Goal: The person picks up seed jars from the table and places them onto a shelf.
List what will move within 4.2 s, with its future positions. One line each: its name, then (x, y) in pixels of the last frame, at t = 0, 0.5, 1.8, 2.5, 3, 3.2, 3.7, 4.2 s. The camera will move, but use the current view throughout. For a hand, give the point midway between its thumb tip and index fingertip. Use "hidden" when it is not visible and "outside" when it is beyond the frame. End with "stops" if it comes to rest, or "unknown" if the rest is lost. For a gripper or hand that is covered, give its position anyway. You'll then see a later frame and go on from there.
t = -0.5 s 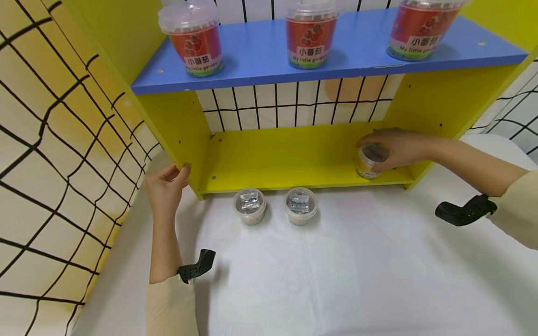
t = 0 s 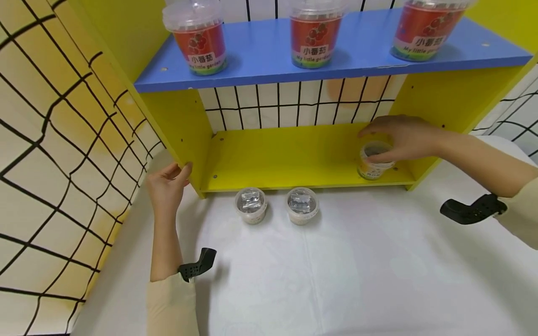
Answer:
right hand: (366, 151) (356, 161) (323, 203) (294, 209) (293, 210) (293, 209) (294, 209) (300, 202)

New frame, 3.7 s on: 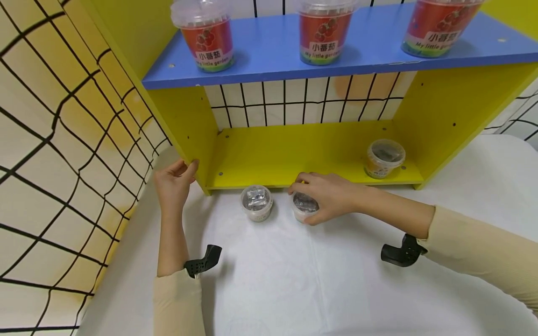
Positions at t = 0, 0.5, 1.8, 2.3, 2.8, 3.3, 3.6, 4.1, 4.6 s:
small seed jar with clear lid: (306, 205) (312, 199) (320, 169) (310, 162) stops
right hand: (299, 207) (306, 200) (315, 169) (306, 162) (304, 163) (304, 163) (302, 161) (297, 164) (297, 186)

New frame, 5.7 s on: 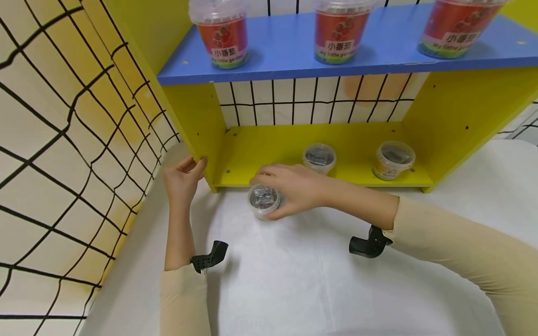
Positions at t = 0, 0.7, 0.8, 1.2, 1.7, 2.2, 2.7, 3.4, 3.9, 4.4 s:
small seed jar with clear lid: (264, 202) (262, 203) (262, 203) (261, 202) (261, 200) (261, 199) (253, 189) (242, 165) (238, 162) (239, 162)
right hand: (263, 201) (255, 205) (256, 205) (258, 205) (258, 201) (258, 201) (250, 191) (238, 167) (233, 161) (233, 160)

